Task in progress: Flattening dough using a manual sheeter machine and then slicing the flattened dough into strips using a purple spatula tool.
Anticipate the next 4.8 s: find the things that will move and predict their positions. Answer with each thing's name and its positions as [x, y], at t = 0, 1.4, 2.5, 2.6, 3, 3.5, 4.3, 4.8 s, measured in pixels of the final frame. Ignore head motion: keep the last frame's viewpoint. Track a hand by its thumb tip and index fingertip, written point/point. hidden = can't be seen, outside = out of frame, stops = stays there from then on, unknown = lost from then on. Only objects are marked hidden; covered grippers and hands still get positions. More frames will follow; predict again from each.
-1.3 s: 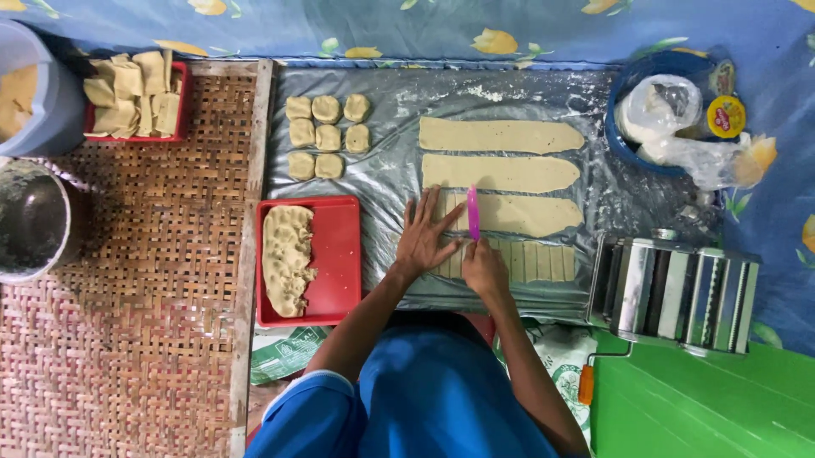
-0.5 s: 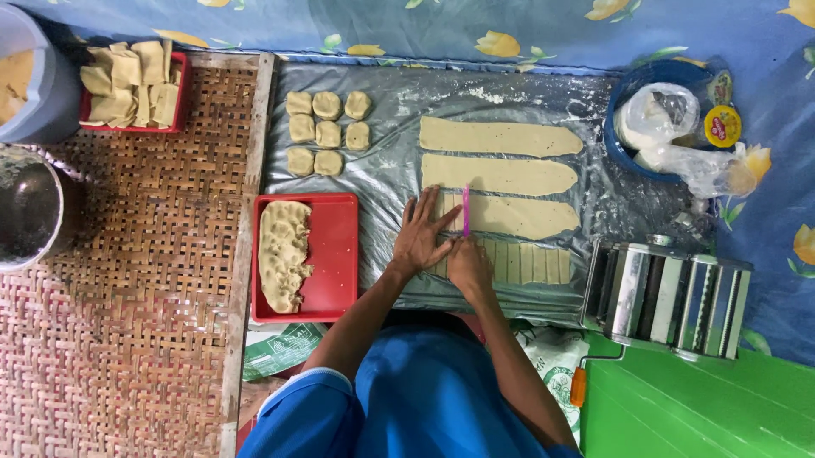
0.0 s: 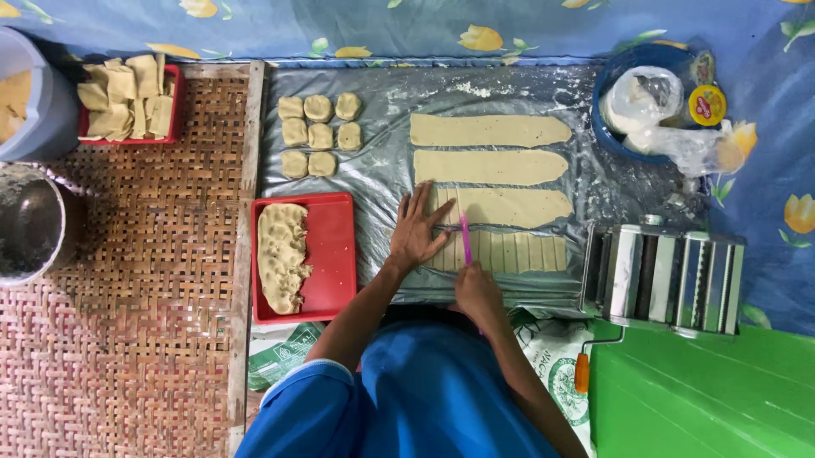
purple plastic spatula: [465, 240] [471, 206] [473, 209] [471, 205] [490, 209] [482, 207] [487, 239] [479, 207]
left hand: [453, 232]/[455, 202] [465, 237]/[463, 208] [466, 237]/[465, 207] [464, 239]/[465, 207] [470, 240]/[472, 208] [477, 232]/[475, 202] [468, 225]/[471, 203] [468, 230]/[471, 208]
right hand: [457, 271]/[462, 280] [467, 229]/[472, 239] [471, 236]/[474, 243] [463, 232]/[472, 239] [490, 233]/[492, 238] [481, 231]/[486, 238] [485, 268]/[488, 277] [474, 236]/[473, 252]

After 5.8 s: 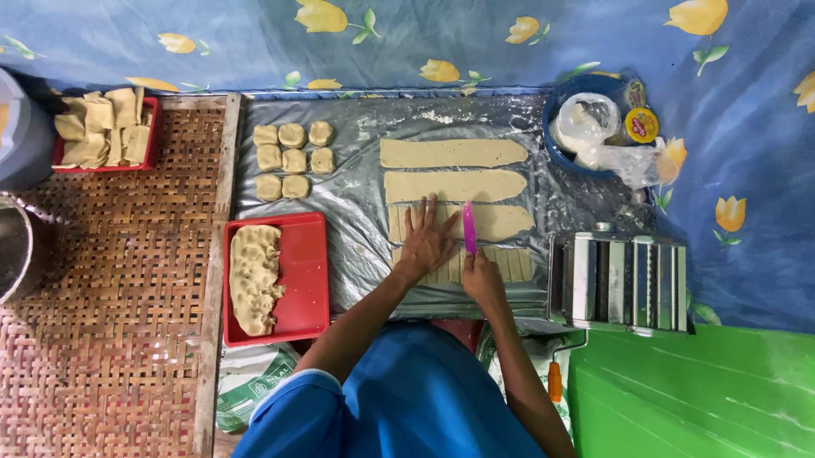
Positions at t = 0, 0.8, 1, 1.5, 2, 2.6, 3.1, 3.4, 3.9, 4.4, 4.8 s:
purple plastic spatula: [470, 230] [461, 223] [466, 230] [473, 259] [471, 236] [482, 224] [478, 223] [480, 233] [487, 259] [481, 217] [494, 225]
left hand: [450, 243]/[458, 216] [452, 240]/[458, 211] [455, 238]/[459, 212] [456, 239]/[460, 215] [455, 240]/[456, 217] [463, 245]/[470, 217] [468, 245]/[474, 218] [470, 243]/[473, 219] [469, 243]/[474, 219] [468, 246]/[472, 225] [475, 249]/[482, 224]
right hand: [468, 254]/[471, 263] [460, 251]/[465, 254] [464, 257]/[467, 265] [471, 284]/[472, 297] [469, 257]/[471, 272] [480, 247]/[484, 258] [481, 246]/[478, 256] [480, 257]/[481, 269] [485, 283]/[486, 292] [478, 239]/[480, 250] [494, 247]/[495, 258]

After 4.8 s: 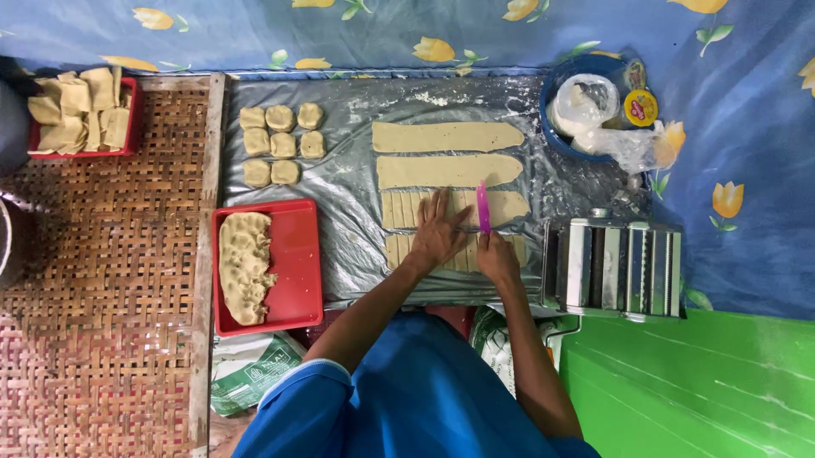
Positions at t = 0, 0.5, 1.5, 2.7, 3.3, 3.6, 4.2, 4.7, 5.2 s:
purple plastic spatula: [484, 211] [476, 210] [489, 236] [493, 233] [489, 213] [491, 209] [500, 241] [496, 220] [509, 208]
left hand: [464, 235]/[471, 210] [469, 235]/[474, 209] [462, 222]/[464, 201] [467, 235]/[474, 216] [477, 244]/[483, 212] [482, 246]/[485, 210] [484, 242]/[485, 212] stops
right hand: [483, 233]/[485, 245] [472, 236]/[477, 243] [486, 261]/[487, 277] [489, 260]/[488, 275] [489, 233]/[490, 246] [487, 235]/[489, 248] [502, 263]/[500, 280] [488, 244]/[489, 260] [507, 232]/[508, 246]

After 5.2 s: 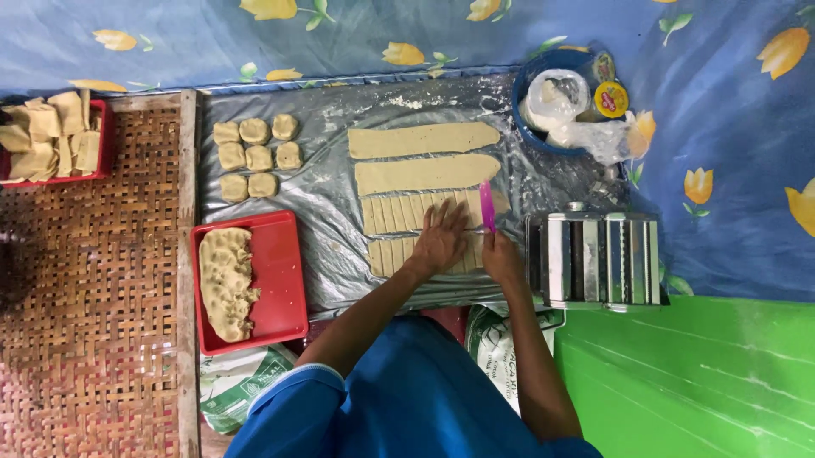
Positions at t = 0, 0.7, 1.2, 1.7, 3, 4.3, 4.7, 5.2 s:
purple plastic spatula: [488, 209] [480, 207] [478, 204] [485, 222] [483, 209] [486, 218] [499, 226] [493, 293]
rounded dough end scrap: hidden hidden hidden hidden hidden [486, 204] [486, 204] [463, 212]
left hand: [466, 245]/[467, 218] [469, 246]/[476, 219] [470, 249]/[472, 223] [469, 249]/[468, 222] [466, 245]/[474, 219] [473, 239]/[475, 216] [471, 225]/[475, 213] [470, 221]/[470, 217]
right hand: [488, 232]/[489, 246] [477, 231]/[479, 244] [479, 229]/[478, 239] [487, 244]/[488, 260] [481, 231]/[489, 247] [484, 238]/[484, 254] [491, 260]/[494, 264] [489, 323]/[474, 337]

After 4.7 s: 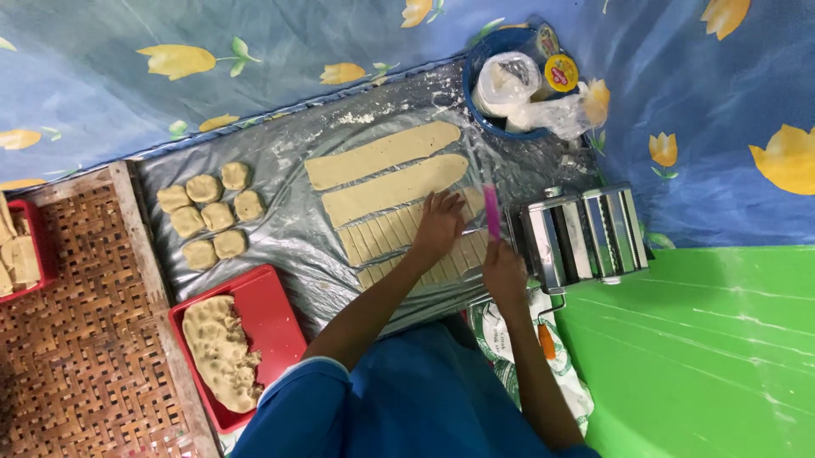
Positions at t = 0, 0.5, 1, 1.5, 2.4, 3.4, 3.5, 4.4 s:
purple plastic spatula: [492, 214] [504, 284] [449, 289] [365, 320] [317, 342] [304, 218] [303, 218] [323, 240]
rounded dough end scrap: [474, 200] [452, 207] [381, 271] [191, 394] [203, 364] hidden hidden hidden
left hand: [463, 218]/[464, 204] [459, 212]/[457, 208] [393, 264]/[384, 255] [220, 385]/[195, 375] [241, 362]/[240, 357] [283, 275]/[282, 260] [290, 259]/[293, 242] [311, 233]/[306, 215]
right hand: [491, 249]/[494, 251] [508, 315]/[495, 331] [465, 312]/[462, 329] [386, 341]/[388, 348] [332, 370]/[342, 378] [310, 238]/[324, 233] [310, 240]/[324, 236] [327, 270]/[338, 270]

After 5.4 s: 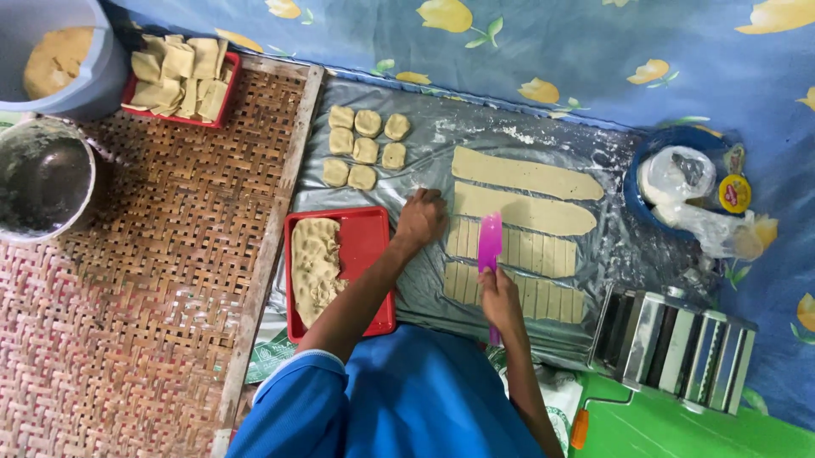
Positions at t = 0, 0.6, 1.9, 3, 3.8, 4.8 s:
purple plastic spatula: [489, 248] [475, 247] [467, 207] [467, 225] [466, 228] [475, 214]
thin dough edge trimming: [444, 200] [323, 247] hidden hidden hidden hidden
left hand: [444, 218]/[443, 208] [334, 253]/[324, 248] [446, 216]/[453, 197] [453, 217]/[459, 195] [451, 226]/[452, 196] [462, 227]/[467, 201]
right hand: [489, 270]/[479, 281] [479, 273]/[473, 288] [462, 228]/[467, 237] [465, 249]/[466, 258] [458, 254]/[464, 261] [471, 237]/[476, 244]

